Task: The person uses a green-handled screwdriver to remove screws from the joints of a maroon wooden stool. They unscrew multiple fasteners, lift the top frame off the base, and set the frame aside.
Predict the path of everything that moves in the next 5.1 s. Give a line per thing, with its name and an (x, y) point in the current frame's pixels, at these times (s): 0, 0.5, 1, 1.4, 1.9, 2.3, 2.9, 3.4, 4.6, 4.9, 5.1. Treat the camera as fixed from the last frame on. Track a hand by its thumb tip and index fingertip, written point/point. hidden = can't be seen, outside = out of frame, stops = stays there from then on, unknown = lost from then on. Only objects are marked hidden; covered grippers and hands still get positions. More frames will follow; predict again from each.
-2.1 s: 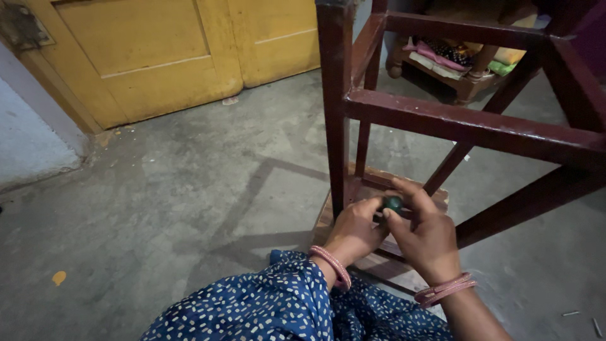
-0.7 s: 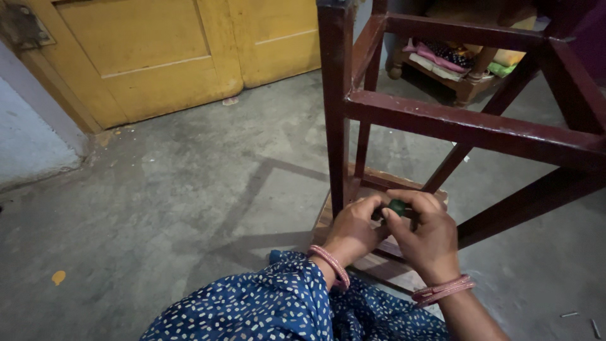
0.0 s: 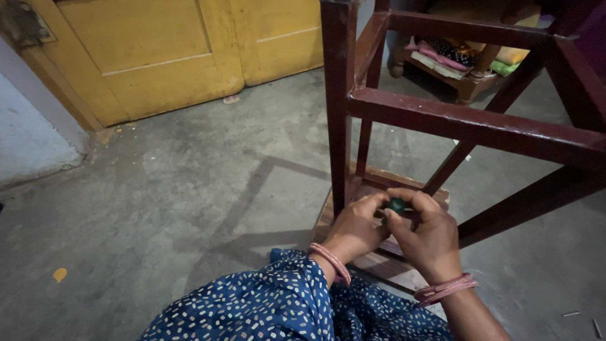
green-handled screwdriver: (395, 206) (394, 206) (387, 207) (390, 208) (390, 207) (382, 208) (343, 205) (316, 196) (326, 193) stops
left hand: (392, 221)/(387, 201) (391, 220)/(388, 209) (390, 223)/(385, 204) (392, 224)/(387, 202) (382, 225)/(382, 210) (380, 219)/(385, 200) (353, 215)/(350, 203) (330, 206)/(325, 196) (338, 202)/(332, 189) stops
right hand: (388, 213)/(392, 191) (385, 213)/(391, 191) (385, 215)/(388, 189) (383, 216)/(390, 191) (387, 220)/(390, 191) (388, 212)/(396, 189) (394, 230)/(393, 219) (376, 251)/(386, 236) (375, 245)/(379, 244) (376, 248)/(382, 235) (372, 245)/(386, 243)

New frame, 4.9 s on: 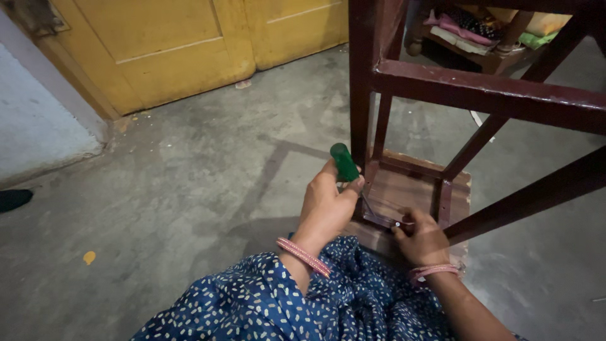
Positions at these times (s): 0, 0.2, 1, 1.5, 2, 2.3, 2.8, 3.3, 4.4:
green-handled screwdriver: (347, 170) (350, 171) (352, 171) (352, 171) (354, 172) (353, 173) (354, 173) (354, 174) (358, 176)
left hand: (362, 179)/(354, 165) (363, 181)/(355, 167) (365, 180)/(358, 169) (364, 181)/(358, 170) (366, 183)/(360, 171) (366, 183)/(360, 173) (367, 183)/(362, 171) (367, 183)/(361, 173) (370, 188)/(364, 177)

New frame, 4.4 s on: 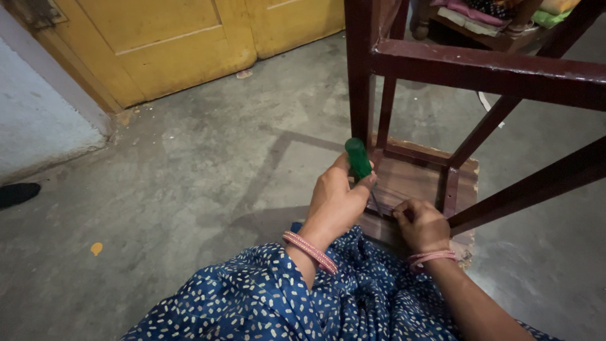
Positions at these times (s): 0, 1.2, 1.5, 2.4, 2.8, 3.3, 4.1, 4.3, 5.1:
right hand: (397, 213)/(400, 211) (398, 213)/(394, 209) (396, 213)/(401, 206) (396, 212)/(400, 208) (395, 215)/(397, 205) (395, 215)/(396, 199) (401, 209)/(400, 196) (401, 210)/(401, 196) (409, 209)/(410, 193)

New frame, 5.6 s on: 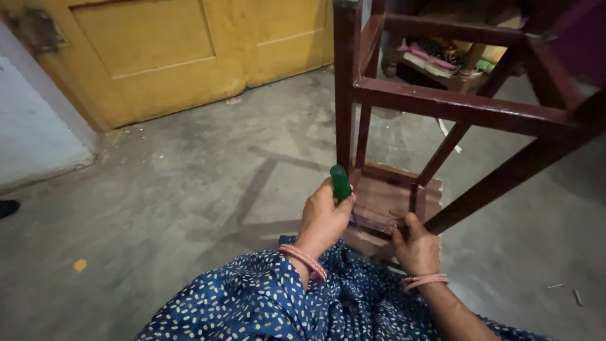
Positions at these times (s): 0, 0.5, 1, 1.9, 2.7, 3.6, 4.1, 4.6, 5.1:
green-handled screwdriver: (342, 189) (347, 197) (379, 221) (502, 253) (478, 260) (486, 263) (493, 261) (506, 270) (517, 267)
metal screw: hidden (435, 233) (599, 241) outside (558, 288) (555, 283) stops
left hand: (353, 195)/(347, 187) (359, 209)/(350, 196) (396, 232)/(393, 220) (518, 271)/(516, 257) (488, 271)/(488, 259) (497, 274)/(496, 261) (505, 279)/(500, 265) (522, 277)/(510, 268) (508, 289)/(496, 281)
right hand: (394, 227)/(395, 212) (444, 229)/(447, 217) outside/(604, 219) outside (553, 275)/(550, 276) (566, 284)/(558, 276) (537, 285)/(528, 278) (528, 298)/(526, 286) (532, 294)/(534, 291)

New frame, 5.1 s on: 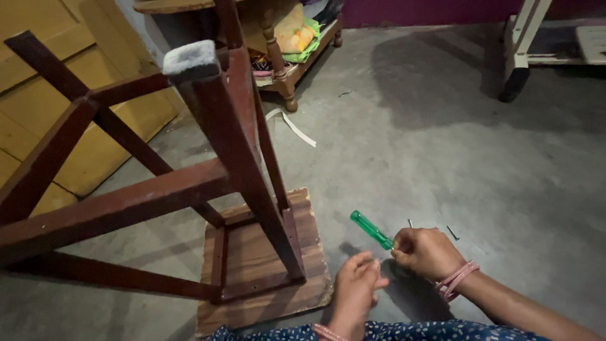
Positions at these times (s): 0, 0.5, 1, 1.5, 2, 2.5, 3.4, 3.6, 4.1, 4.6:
green-handled screwdriver: (377, 235) (393, 236) stops
maroon stool frame: (180, 194) (180, 194) (180, 194) (180, 194) (180, 194) (186, 205) (227, 187) (222, 183) (205, 177) (202, 169)
left hand: (374, 264)/(370, 257) (359, 269)/(363, 267) (345, 266)/(349, 262) (252, 272)/(257, 267) (148, 284)/(132, 283) (145, 259)/(135, 244) (208, 285)/(191, 263) (204, 284)/(187, 268) (187, 291)/(172, 270) (192, 287)/(179, 273)
right hand: (395, 254)/(398, 249) (409, 254)/(413, 249) (425, 234)/(428, 228) (387, 223)/(388, 211) (295, 254)/(303, 206) (291, 245)/(302, 212) (307, 258)/(310, 242) (305, 257)/(308, 241) (298, 252)/(297, 230) (301, 241)/(300, 212)

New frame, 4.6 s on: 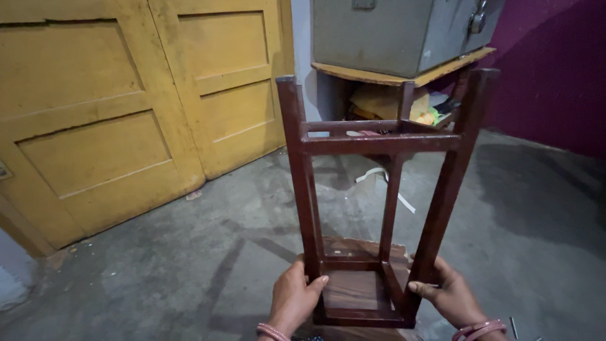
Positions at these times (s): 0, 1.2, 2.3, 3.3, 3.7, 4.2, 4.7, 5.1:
maroon stool frame: (369, 191) (355, 194) (237, 235) (216, 242) (203, 240) (191, 243) (191, 241) (194, 235)
left hand: (324, 279)/(312, 264) (329, 260)/(323, 263) (177, 178)/(190, 191) (104, 180)/(138, 187) (53, 181)/(135, 187) (61, 176)/(134, 187) (53, 171)/(130, 185) (57, 166)/(129, 187)
right hand: (410, 284)/(412, 259) (404, 275)/(409, 262) (311, 164)/(310, 169) (235, 130)/(239, 162) (226, 151)/(252, 119) (218, 249)/(225, 177) outside/(162, 263) outside/(123, 294)

